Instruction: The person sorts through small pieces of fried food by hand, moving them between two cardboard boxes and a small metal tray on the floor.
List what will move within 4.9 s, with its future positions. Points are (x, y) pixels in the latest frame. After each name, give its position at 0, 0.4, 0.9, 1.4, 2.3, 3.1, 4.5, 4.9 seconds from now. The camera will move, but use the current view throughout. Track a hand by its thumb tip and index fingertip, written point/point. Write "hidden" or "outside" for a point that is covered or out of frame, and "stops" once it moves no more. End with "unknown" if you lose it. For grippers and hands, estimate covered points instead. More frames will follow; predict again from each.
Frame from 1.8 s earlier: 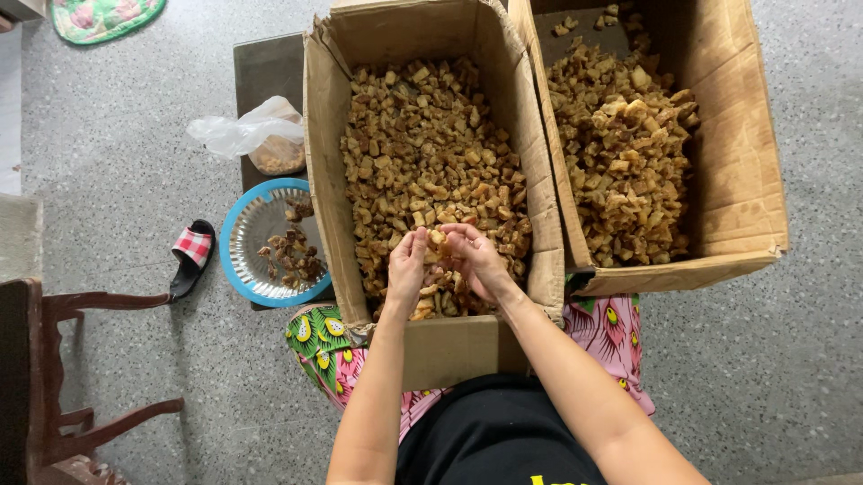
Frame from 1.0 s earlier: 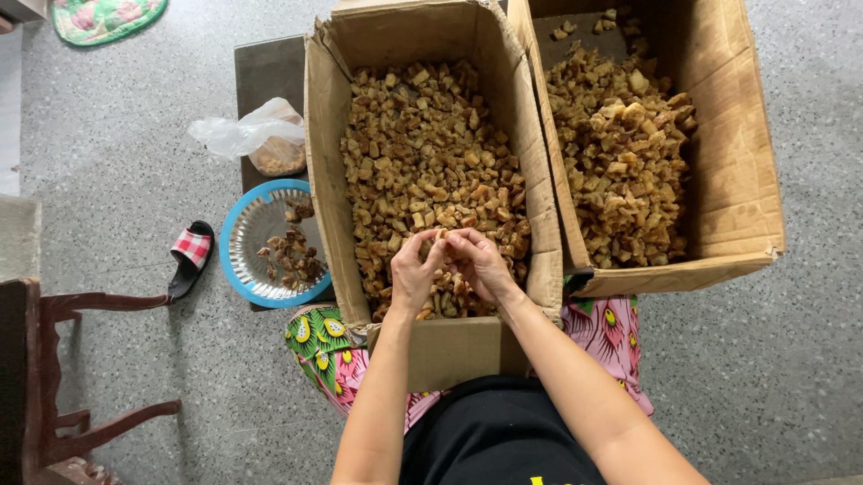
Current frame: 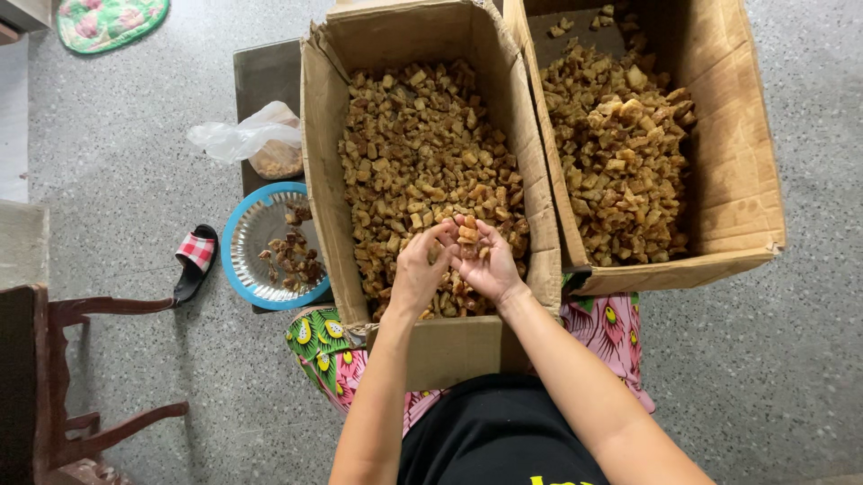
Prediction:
handful of fried food pieces: (468, 238) (464, 246) (446, 247) (445, 247) (447, 244) (469, 244) stops
left hand: (452, 252)/(448, 227) (447, 244)/(448, 242) (425, 237)/(437, 241) (434, 244)/(432, 242) (429, 234)/(427, 239) (411, 240)/(419, 226) (451, 237)/(461, 223) (421, 232)/(437, 224)
right hand: (480, 221)/(459, 217) (473, 229)/(453, 219) (450, 239)/(440, 234) (450, 242)/(446, 237) (448, 245)/(450, 239) (505, 212)/(464, 215) (491, 209)/(461, 211) (492, 211)/(466, 219)

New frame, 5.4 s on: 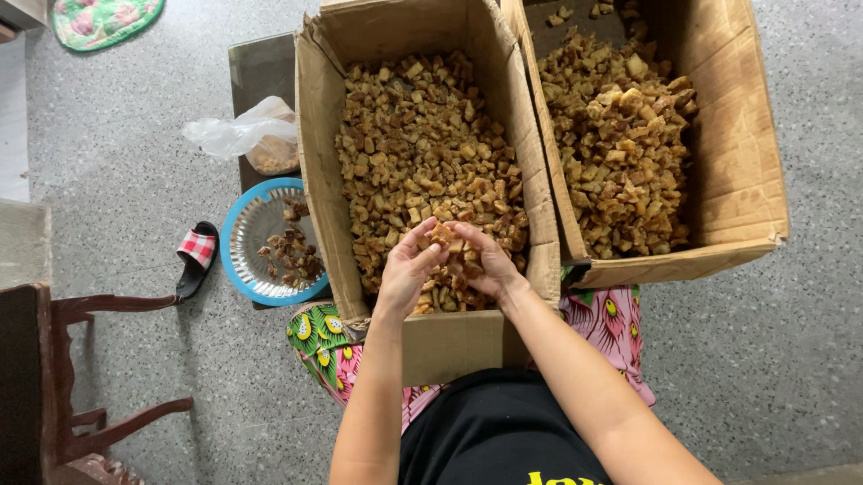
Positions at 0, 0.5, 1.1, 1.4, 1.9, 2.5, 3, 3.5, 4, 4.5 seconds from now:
handful of fried food pieces: (456, 248) (448, 247) (450, 251) (453, 250) (455, 257) (467, 252) (475, 249) (462, 250) (500, 225) hidden
left hand: (436, 244)/(434, 217) (426, 247)/(432, 221) (422, 240)/(431, 226) (422, 235)/(429, 231) (434, 240)/(433, 243) (447, 240)/(458, 226) (462, 237)/(470, 215) (390, 230)/(392, 221) (374, 234)/(373, 224) (444, 264)/(408, 238)
right hand: (460, 226)/(446, 225) (452, 238)/(447, 233) (455, 240)/(440, 237) (460, 236)/(446, 231) (449, 239)/(437, 235) (485, 211)/(446, 213) (494, 209)/(444, 216) (468, 232)/(444, 212) (516, 187)/(490, 195) (650, 151)/(661, 136)

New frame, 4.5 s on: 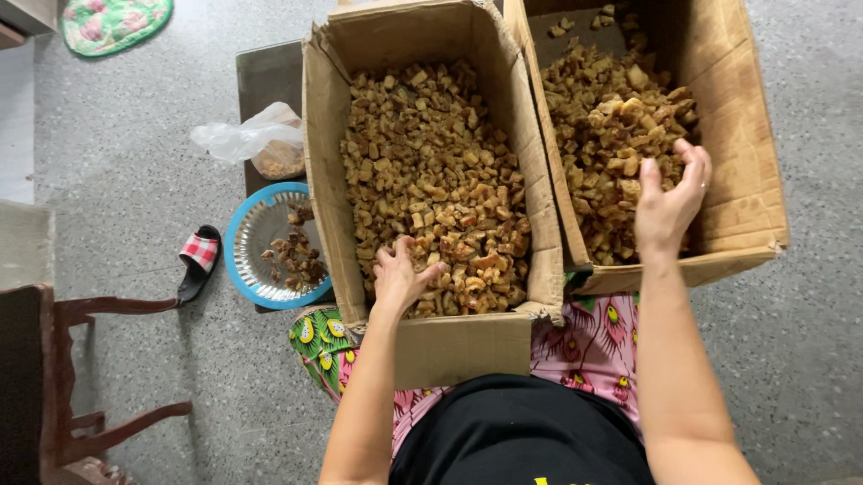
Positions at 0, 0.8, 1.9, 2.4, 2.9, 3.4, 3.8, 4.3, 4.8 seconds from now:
handful of fried food pieces: hidden hidden (460, 245) (457, 244) (453, 249) (440, 252) (441, 255) stops
left hand: (445, 267)/(408, 240) (432, 264)/(411, 242) (448, 254)/(445, 242) (440, 247)/(428, 235) (426, 252)/(435, 249) (427, 249)/(429, 242) (432, 256)/(431, 239) (437, 256)/(435, 245) (437, 253)/(437, 245)
right hand: (648, 157)/(659, 142) (485, 232)/(481, 224) (483, 222)/(442, 223) (489, 220)/(442, 225) (477, 222)/(456, 229) (443, 251)/(438, 248) (447, 247)/(435, 242) (449, 246)/(439, 249) (447, 246)/(435, 252)

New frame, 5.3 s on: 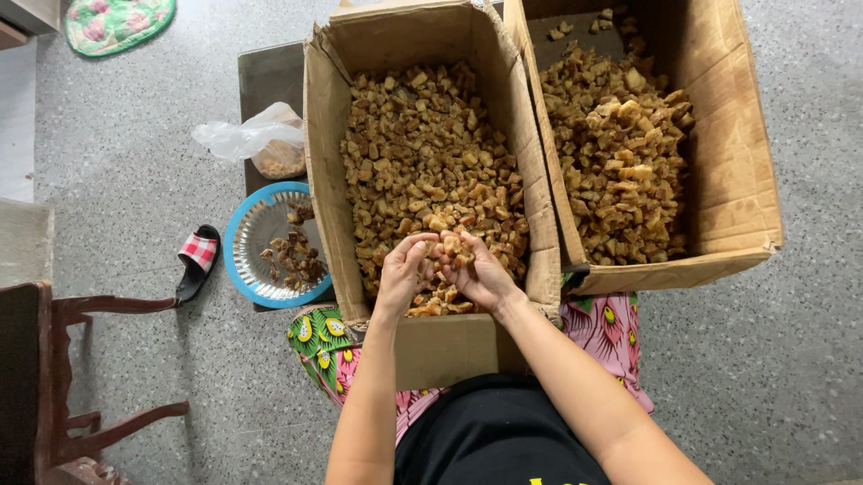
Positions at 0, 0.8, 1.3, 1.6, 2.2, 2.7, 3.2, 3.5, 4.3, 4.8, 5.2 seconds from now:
handful of fried food pieces: (453, 249) (463, 236) (442, 250) (448, 256) (463, 256) (467, 255) (463, 257) (483, 242) hidden hidden hidden
left hand: (422, 242)/(435, 237) (469, 251)/(457, 239) (422, 236)/(431, 236) (443, 243)/(442, 238) (438, 242)/(457, 237) (433, 241)/(437, 221) (423, 232)/(420, 211) (380, 229)/(377, 217) (462, 247)/(445, 219) (439, 255)/(443, 220) (451, 227)/(461, 215)
right hand: (464, 229)/(444, 236) (487, 221)/(443, 224) (454, 238)/(446, 234) (452, 241)/(449, 239) (486, 223)/(461, 228) (481, 216)/(450, 225) (482, 219)/(441, 226) (496, 208)/(469, 215) (532, 194)/(529, 189) (478, 218)/(459, 223) (485, 221)/(454, 220)

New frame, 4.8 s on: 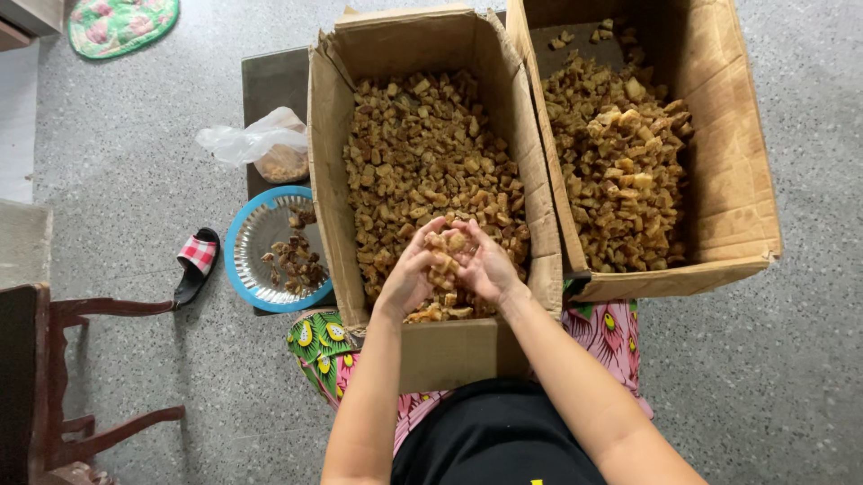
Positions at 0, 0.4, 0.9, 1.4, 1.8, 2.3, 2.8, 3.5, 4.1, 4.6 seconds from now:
handful of fried food pieces: (449, 249) (461, 256) (452, 258) (444, 249) (445, 256) (456, 256) (451, 255) (454, 266) hidden hidden
left hand: (439, 260)/(443, 226) (451, 233)/(461, 221) (422, 221)/(436, 229) (414, 227)/(428, 227) (423, 239)/(433, 235) (437, 242)/(443, 233) (402, 232)/(413, 218) (440, 236)/(453, 231) (454, 279)/(443, 245) (438, 285)/(443, 256)
right hand: (477, 224)/(459, 229) (485, 227)/(454, 226) (482, 225)/(446, 229) (456, 238)/(442, 241) (454, 244)/(443, 242) (483, 227)/(452, 232) (478, 229)/(453, 228) (460, 239)/(446, 250) (650, 196)/(658, 161) (467, 283)/(460, 256)

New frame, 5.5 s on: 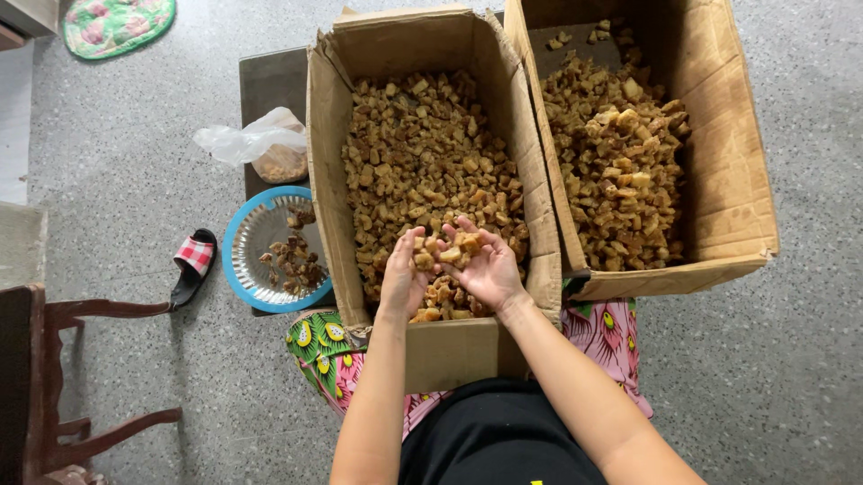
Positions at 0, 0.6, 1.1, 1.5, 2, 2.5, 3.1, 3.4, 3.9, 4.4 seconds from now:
handful of fried food pieces: (449, 249) (474, 251) (461, 248) (462, 250) (444, 257) (449, 259) (443, 252) (442, 253) (447, 257) (449, 257)
left hand: (409, 233)/(424, 227) (468, 248)/(469, 235) (440, 244)/(442, 227) (420, 231)/(432, 224) (414, 243)/(430, 245) (425, 247)/(436, 242) (425, 244)/(428, 243) (423, 244)/(430, 243) (431, 245)/(434, 244) (438, 249)/(443, 243)
right hand: (484, 231)/(461, 219) (485, 224)/(455, 223) (488, 223)/(458, 228) (487, 221)/(462, 228) (444, 251)/(435, 246) (452, 247)/(442, 246) (447, 251)/(444, 243) (448, 248)/(444, 241) (448, 251)/(440, 243) (446, 253)/(441, 253)

